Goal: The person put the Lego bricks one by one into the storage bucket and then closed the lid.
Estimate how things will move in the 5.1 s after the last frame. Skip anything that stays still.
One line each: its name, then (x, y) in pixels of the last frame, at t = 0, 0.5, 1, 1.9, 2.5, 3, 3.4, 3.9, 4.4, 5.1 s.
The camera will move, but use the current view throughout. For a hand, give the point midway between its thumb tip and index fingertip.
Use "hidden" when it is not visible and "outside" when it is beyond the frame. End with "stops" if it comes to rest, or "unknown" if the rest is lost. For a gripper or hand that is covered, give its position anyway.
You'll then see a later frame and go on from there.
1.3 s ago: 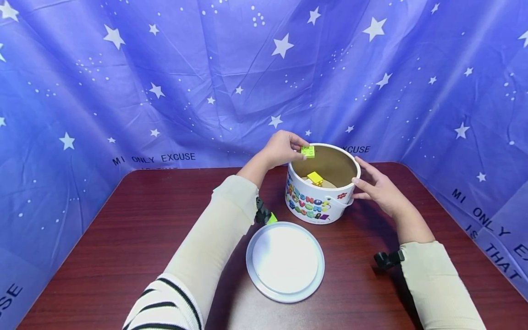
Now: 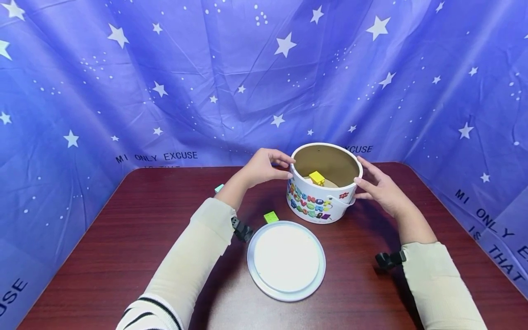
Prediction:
lime green Lego brick: (271, 218) (271, 218) (271, 218) (271, 218) (269, 216) (270, 215) (269, 209) (269, 196) (277, 183) (295, 167)
left hand: (297, 170) (290, 184) (283, 196) (276, 216) (274, 220) (273, 218) (272, 210) (272, 197) (280, 185) (298, 169)

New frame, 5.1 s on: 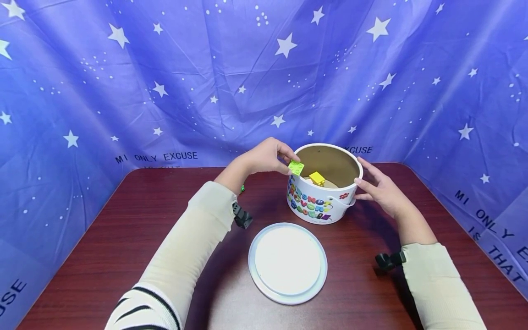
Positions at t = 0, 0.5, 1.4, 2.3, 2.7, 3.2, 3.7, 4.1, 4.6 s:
lime green Lego brick: (295, 168) (309, 159) hidden hidden hidden hidden hidden hidden hidden
left hand: (299, 169) (312, 160) (310, 159) (290, 170) (283, 181) (273, 189) (258, 195) (246, 197) (230, 196)

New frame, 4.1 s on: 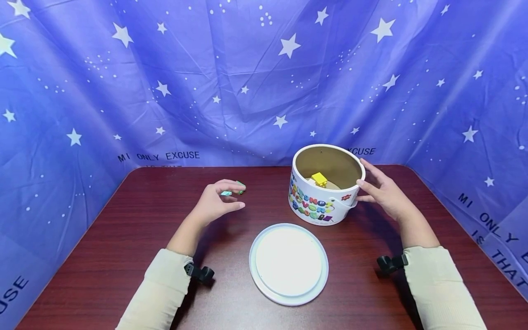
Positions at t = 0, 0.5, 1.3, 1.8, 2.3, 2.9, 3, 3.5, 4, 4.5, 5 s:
light blue Lego brick: (226, 193) (226, 193) (226, 193) (226, 193) (223, 191) (226, 195) (227, 194) (231, 194) (237, 193) (249, 187) (264, 177)
left hand: (247, 197) (232, 196) (225, 193) (227, 191) (230, 192) (231, 196) (231, 196) (235, 196) (242, 195) (252, 190) (269, 180)

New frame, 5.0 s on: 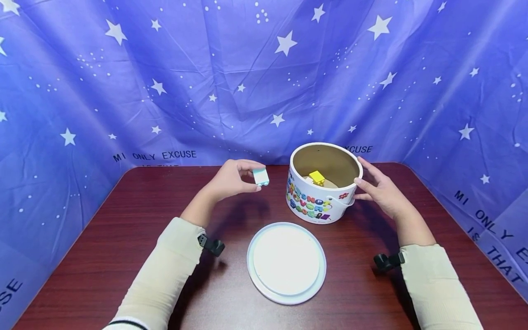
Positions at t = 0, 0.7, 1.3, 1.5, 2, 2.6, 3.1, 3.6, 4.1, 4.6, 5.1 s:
light blue Lego brick: (261, 177) (293, 161) (308, 158) (309, 157) hidden hidden hidden hidden hidden hidden hidden
left hand: (266, 179) (299, 164) (312, 159) (313, 160) (314, 158) (305, 162) (289, 163) (275, 168) (259, 173) (246, 176) (241, 181)

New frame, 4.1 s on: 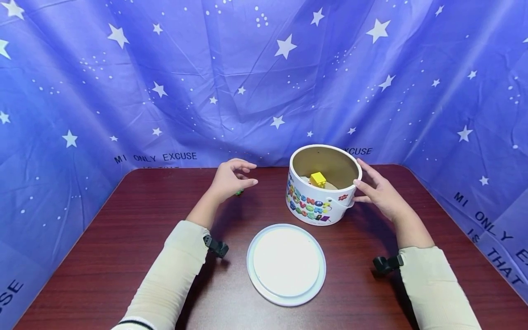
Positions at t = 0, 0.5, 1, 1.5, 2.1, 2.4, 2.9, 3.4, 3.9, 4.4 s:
dark green Lego brick: (238, 192) (238, 192) (238, 192) (238, 192) (236, 189) (236, 188) (237, 187) (242, 183) (251, 178) (266, 172)
left hand: (259, 175) (246, 177) (241, 183) (242, 189) (241, 190) (241, 190) (242, 188) (248, 185) (258, 180) (274, 174)

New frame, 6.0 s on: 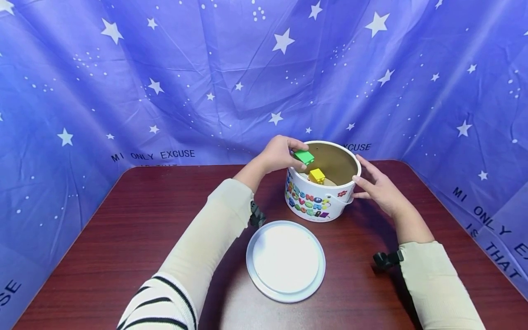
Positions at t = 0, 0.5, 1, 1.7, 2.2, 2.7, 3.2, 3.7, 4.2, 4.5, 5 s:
left hand: (311, 158) (309, 155) (300, 159) (275, 175) (257, 192) (243, 206) (244, 232) (249, 246) (252, 249) (253, 250) (252, 241)
right hand: (360, 166) (361, 167) (361, 170) (364, 187) (362, 198) (355, 215) (342, 231) (330, 245) (321, 251) (319, 252) (320, 244)

